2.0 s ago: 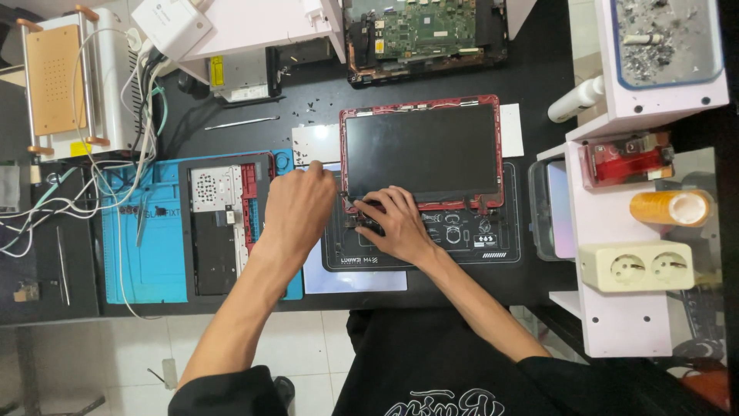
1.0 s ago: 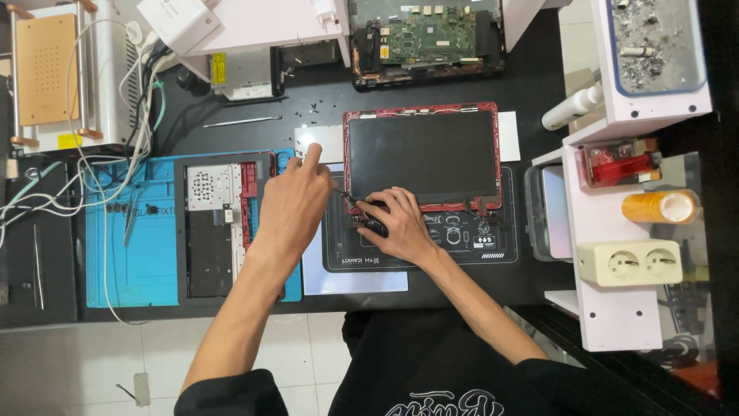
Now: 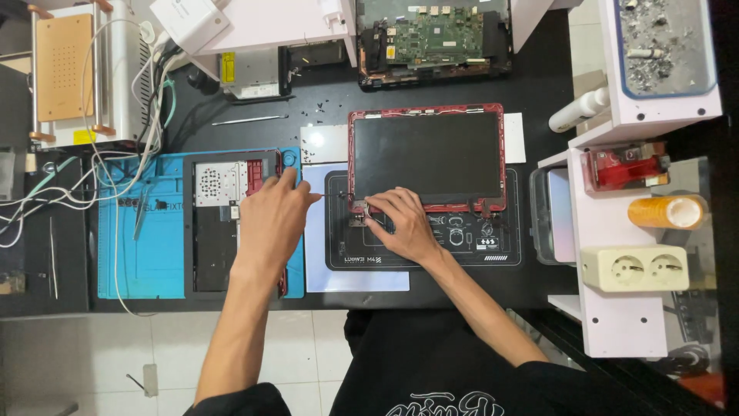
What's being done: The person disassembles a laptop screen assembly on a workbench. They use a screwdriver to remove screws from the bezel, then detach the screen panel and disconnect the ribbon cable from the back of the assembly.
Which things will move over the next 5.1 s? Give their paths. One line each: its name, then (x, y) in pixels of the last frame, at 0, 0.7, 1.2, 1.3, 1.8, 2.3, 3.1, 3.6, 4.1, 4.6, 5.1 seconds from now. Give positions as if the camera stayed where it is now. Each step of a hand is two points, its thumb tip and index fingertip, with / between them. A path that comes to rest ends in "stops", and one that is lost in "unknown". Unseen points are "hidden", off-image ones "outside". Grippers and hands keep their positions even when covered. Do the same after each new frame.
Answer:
black-handled screwdriver: (327, 195) (341, 235) (362, 234) (346, 230) (323, 212) (333, 217) (382, 194) (400, 180) (410, 170) (417, 180) (350, 185)
small metal laptop hinge: (357, 217) (357, 217) (357, 217) (357, 217) (353, 213) (367, 230) (406, 228) (423, 209) (427, 201) (435, 200) (402, 152)
left hand: (317, 197)/(301, 199) (327, 241)/(323, 240) (339, 245)/(336, 253) (327, 244)/(330, 254) (316, 234)/(334, 244) (347, 228)/(355, 229) (398, 219)/(399, 221) (412, 202)/(412, 210) (414, 195)/(413, 205) (422, 198)/(428, 199) (361, 193)/(364, 197)
right hand: (368, 222)/(368, 200) (399, 218)/(400, 213) (397, 224)/(393, 203) (390, 227)/(392, 194) (360, 232)/(357, 218) (376, 234)/(374, 230) (410, 234)/(415, 234) (425, 219)/(421, 199) (427, 211)/(418, 189) (439, 200)/(431, 193) (407, 152)/(404, 149)

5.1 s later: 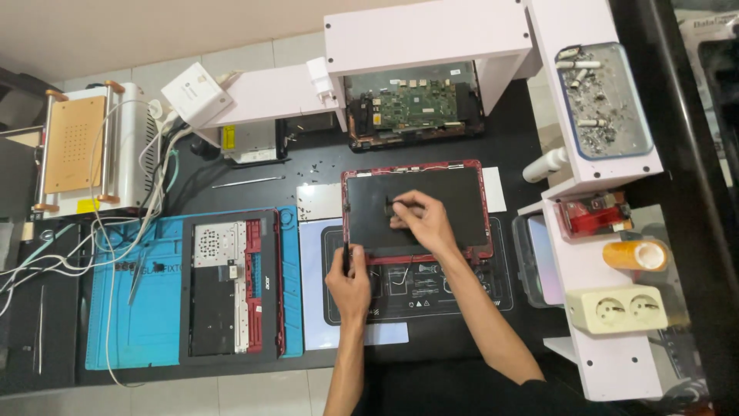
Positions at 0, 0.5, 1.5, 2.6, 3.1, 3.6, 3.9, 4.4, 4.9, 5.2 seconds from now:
black-handled screwdriver: (346, 240) (334, 244) (422, 243) (489, 253) (502, 255) hidden hidden hidden hidden hidden
small metal laptop hinge: (391, 207) (364, 109) (377, 113) stops
left hand: (357, 248)/(360, 251) (341, 248)/(341, 247) (408, 251)/(403, 246) (482, 254)/(476, 250) (477, 258)/(491, 252) (489, 261)/(492, 256) (489, 263)/(500, 256) (499, 249)/(498, 240) (493, 255)/(506, 239) (495, 255)/(502, 244)
right hand: (396, 206)/(393, 204) (364, 111)/(366, 106) (475, 264)/(493, 238) (477, 275)/(495, 258) (477, 274)/(489, 259) (479, 277)/(490, 265) stops

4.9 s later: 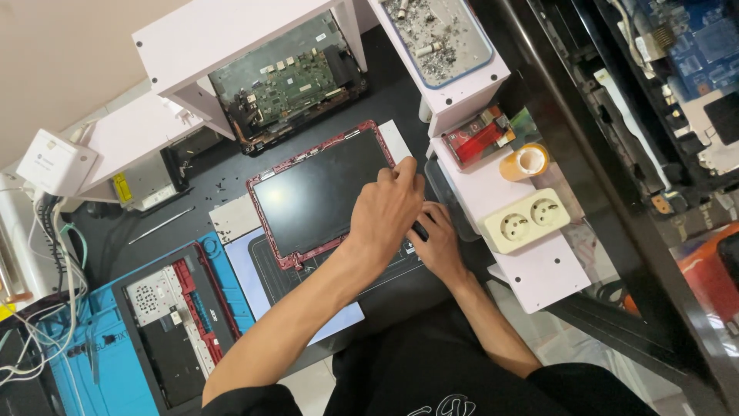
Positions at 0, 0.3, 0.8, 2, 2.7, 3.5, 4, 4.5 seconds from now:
black-handled screwdriver: hidden hidden hidden (362, 215) (378, 202) (395, 202) hidden hidden
left hand: (394, 207)/(400, 187) (395, 206)/(397, 193) (390, 206)/(393, 195) (348, 216)/(337, 217) (368, 203)/(359, 203) (373, 207)/(378, 201) (388, 207)/(391, 205) (399, 201)/(397, 199)

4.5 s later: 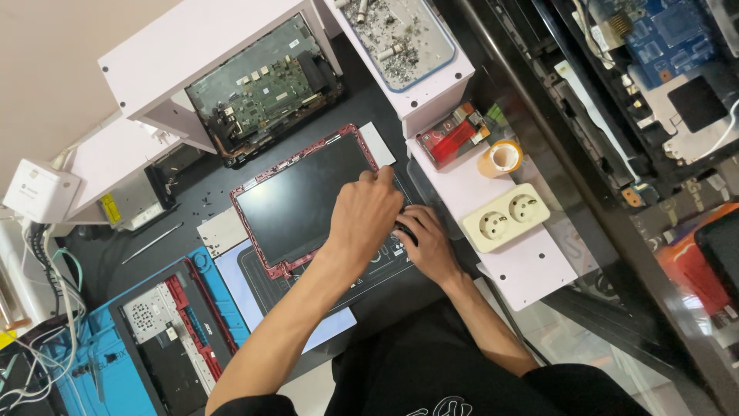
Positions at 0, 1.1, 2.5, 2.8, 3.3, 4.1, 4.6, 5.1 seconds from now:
black-handled screwdriver: hidden hidden (352, 218) (329, 228) (317, 236) (353, 193) (357, 191) hidden
left hand: (379, 205)/(376, 203) (384, 204)/(386, 192) (339, 217)/(329, 217) (309, 231)/(298, 234) (299, 235)/(291, 241) (343, 191)/(337, 189) (337, 192)/(341, 186) (368, 196)/(370, 187)
right hand: (397, 233)/(398, 219) (399, 234)/(399, 217) (397, 220)/(394, 201) (387, 218)/(385, 212) (368, 227)/(355, 213) (396, 234)/(387, 217) stops

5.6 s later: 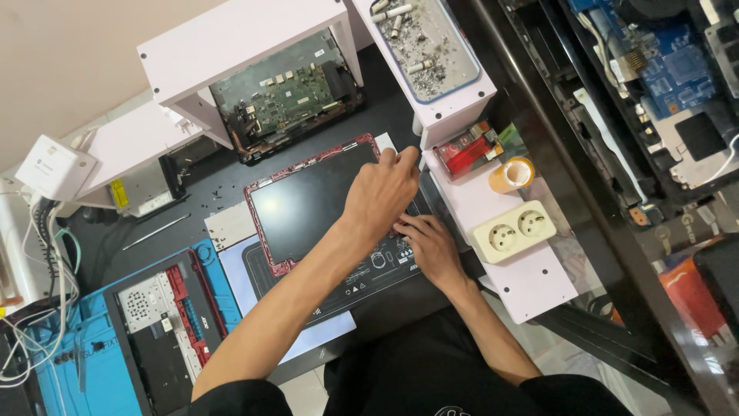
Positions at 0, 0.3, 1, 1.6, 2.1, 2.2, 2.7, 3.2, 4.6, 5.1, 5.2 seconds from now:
left hand: (403, 178)/(398, 178) (397, 169)/(392, 170) (386, 178)/(381, 179) (389, 179)/(385, 177) (387, 187)/(387, 180) (378, 185)/(376, 181) (371, 208)/(361, 200) (367, 223)/(355, 217) (378, 202)/(370, 198) (390, 205)/(390, 199) (390, 202)/(393, 189)
right hand: (407, 239)/(398, 225) (407, 240)/(396, 226) (407, 240)/(397, 226) (396, 247)/(399, 224) (402, 235)/(402, 223) (404, 235)/(403, 221) (406, 226)/(407, 212) (402, 231)/(405, 225) (403, 243)/(399, 226) stops

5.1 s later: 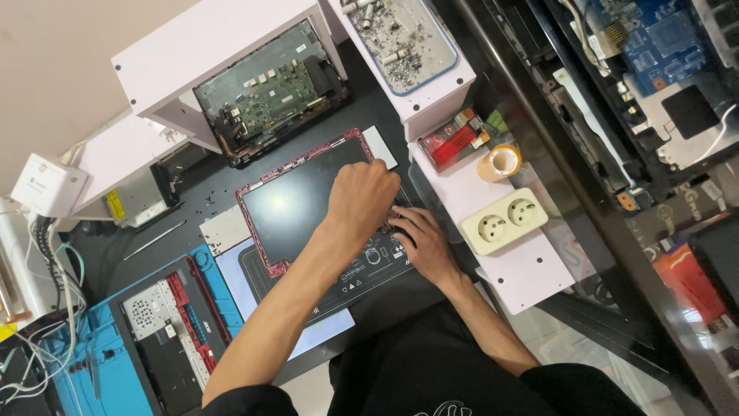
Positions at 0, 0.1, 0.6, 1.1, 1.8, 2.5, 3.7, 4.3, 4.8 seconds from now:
black-handled screwdriver: hidden hidden hidden hidden hidden (349, 216) (253, 265) (244, 285) (227, 295)
left hand: (379, 198)/(378, 193) (377, 196)/(380, 182) (392, 183)/(388, 183) (386, 173)/(384, 171) (389, 178)/(387, 175) (332, 212)/(324, 210) (250, 296)/(250, 295) (253, 303)/(251, 310) (254, 299)/(244, 298)
right hand: (397, 235)/(392, 221) (396, 235)/(392, 221) (397, 234)/(394, 221) (398, 235)/(393, 221) (402, 233)/(393, 221) (400, 221)/(400, 204) (378, 248)/(376, 217) (397, 234)/(403, 220) (387, 239)/(391, 224)

